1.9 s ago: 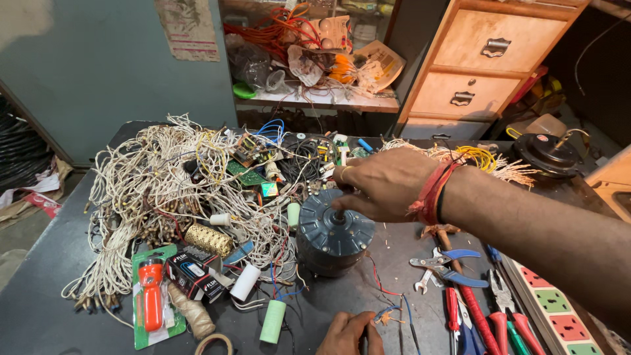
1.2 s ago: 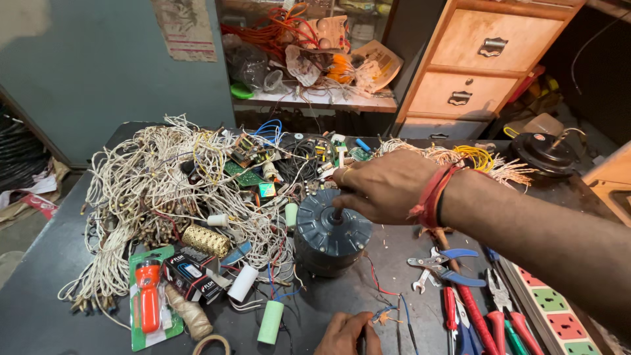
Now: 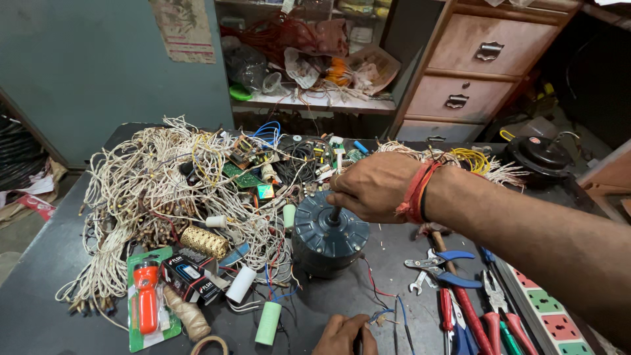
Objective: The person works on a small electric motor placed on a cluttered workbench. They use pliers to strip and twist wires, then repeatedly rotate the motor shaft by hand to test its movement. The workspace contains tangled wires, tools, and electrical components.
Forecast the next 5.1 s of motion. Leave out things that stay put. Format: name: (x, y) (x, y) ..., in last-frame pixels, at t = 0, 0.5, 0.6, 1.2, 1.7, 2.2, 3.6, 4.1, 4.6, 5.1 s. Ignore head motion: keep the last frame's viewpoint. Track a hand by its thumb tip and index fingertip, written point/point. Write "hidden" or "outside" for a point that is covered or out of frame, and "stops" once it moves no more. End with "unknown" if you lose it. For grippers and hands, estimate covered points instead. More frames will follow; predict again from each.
right hand: (330, 202)/(349, 201) (324, 196)/(365, 201) (325, 197)/(362, 199) (326, 198)/(363, 198) (330, 205)/(345, 190) (328, 201)/(345, 194) (330, 202)/(349, 198) (334, 200)/(344, 191) (332, 197)/(347, 194) (330, 196)/(349, 195)

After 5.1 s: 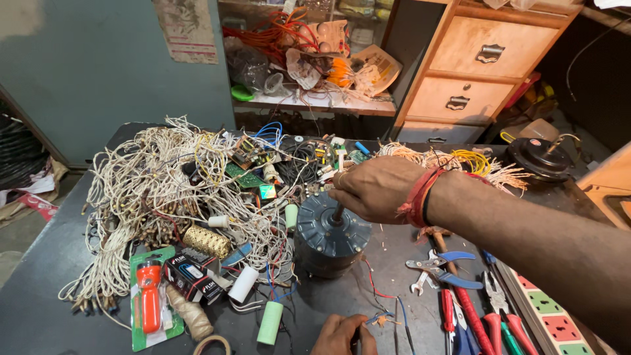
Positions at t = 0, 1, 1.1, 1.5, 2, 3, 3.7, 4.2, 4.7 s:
right hand: (332, 197)/(351, 197) (332, 194)/(357, 199) (331, 194)/(358, 200) (333, 197)/(355, 192) (329, 194)/(362, 201) (334, 201)/(354, 198) (332, 197)/(355, 198) (337, 194)/(354, 175) (341, 206)/(345, 191)

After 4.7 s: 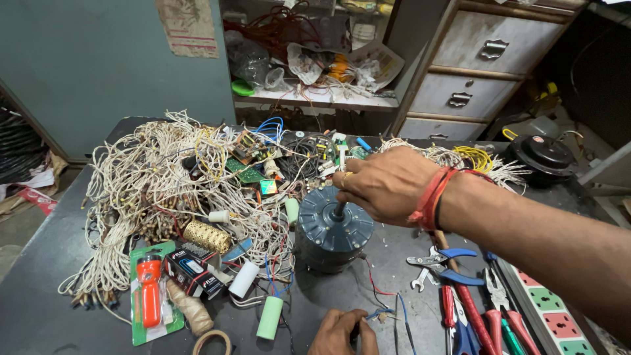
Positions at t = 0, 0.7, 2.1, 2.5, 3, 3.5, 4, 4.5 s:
right hand: (342, 202)/(346, 187) (333, 200)/(347, 192) (334, 191)/(373, 197) (333, 193)/(366, 199) (337, 199)/(346, 160) (337, 197)/(353, 188) (337, 194)/(358, 191) (331, 189)/(356, 185)

